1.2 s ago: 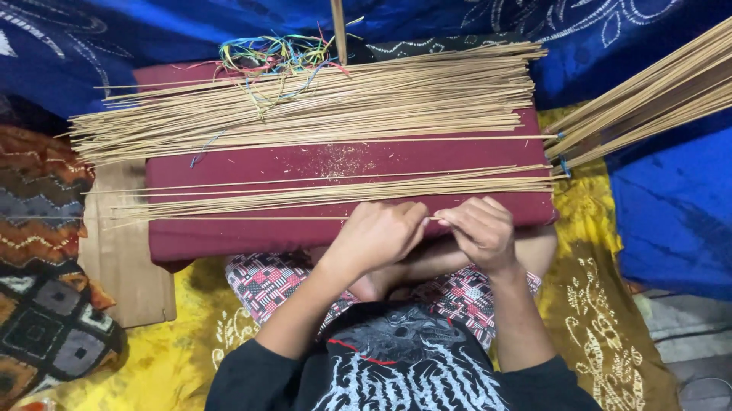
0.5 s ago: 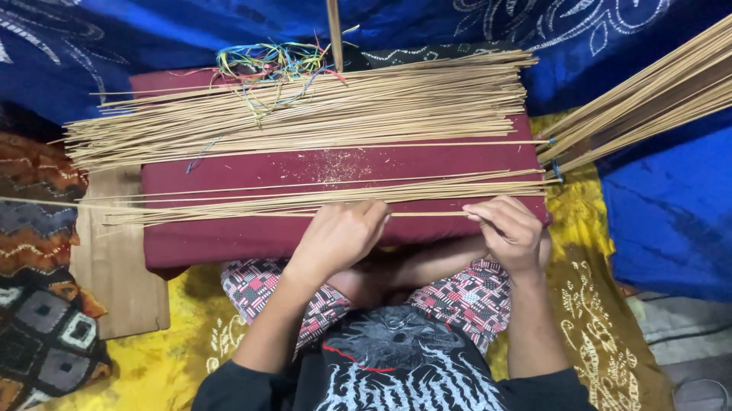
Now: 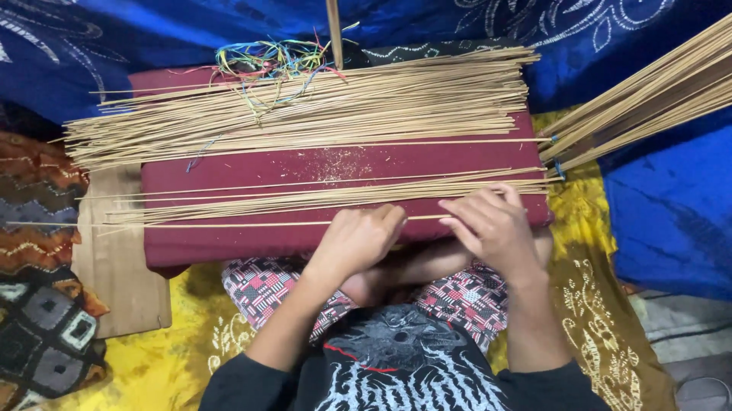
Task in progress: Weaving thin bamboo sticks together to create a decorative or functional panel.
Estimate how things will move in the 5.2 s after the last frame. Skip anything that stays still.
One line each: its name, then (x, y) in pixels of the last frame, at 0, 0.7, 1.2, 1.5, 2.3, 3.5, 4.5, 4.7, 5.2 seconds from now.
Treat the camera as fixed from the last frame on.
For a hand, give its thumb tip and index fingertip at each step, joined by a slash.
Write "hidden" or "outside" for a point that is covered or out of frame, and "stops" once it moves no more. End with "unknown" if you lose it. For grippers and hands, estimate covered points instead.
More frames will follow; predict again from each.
single thin bamboo stick: (261, 225) (340, 223) (381, 226) (425, 211) (397, 224) (385, 229) (368, 220) (403, 213) (393, 214)
left hand: (392, 227)/(391, 222) (360, 230)/(356, 229) (345, 229)/(339, 231) (336, 226)/(330, 228) (352, 230)/(344, 235) (363, 231)/(360, 231) (351, 224)/(351, 222) (327, 225)/(323, 226) (325, 225)/(322, 225)
right hand: (443, 218)/(442, 209) (456, 219)/(457, 218) (460, 219)/(459, 218) (461, 213)/(461, 213) (449, 220)/(450, 220) (431, 222)/(432, 221) (441, 216)/(443, 217) (470, 215)/(471, 214) (457, 216)/(458, 214)

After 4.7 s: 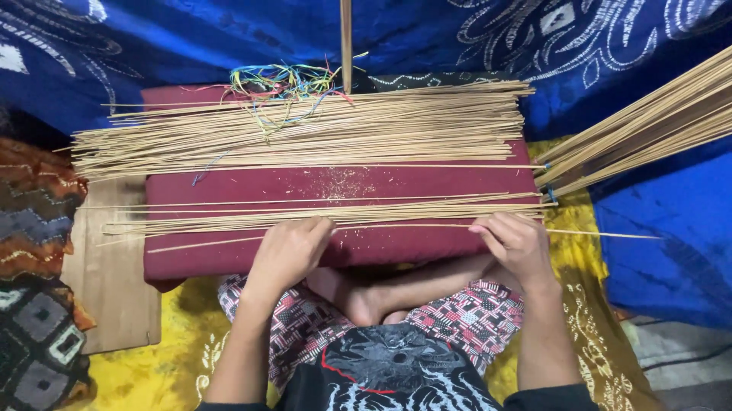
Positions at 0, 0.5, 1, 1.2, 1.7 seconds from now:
single thin bamboo stick: (406, 224) (396, 224) (395, 225) (428, 212) (467, 228)
left hand: (331, 234)/(326, 235) (329, 233)/(326, 233) (334, 229)/(330, 228) (318, 223)/(316, 218) (332, 231)/(329, 226)
right hand: (471, 227)/(472, 226) (459, 227)/(460, 225) (455, 227)/(458, 227) (482, 223)/(482, 221) (472, 230)/(472, 228)

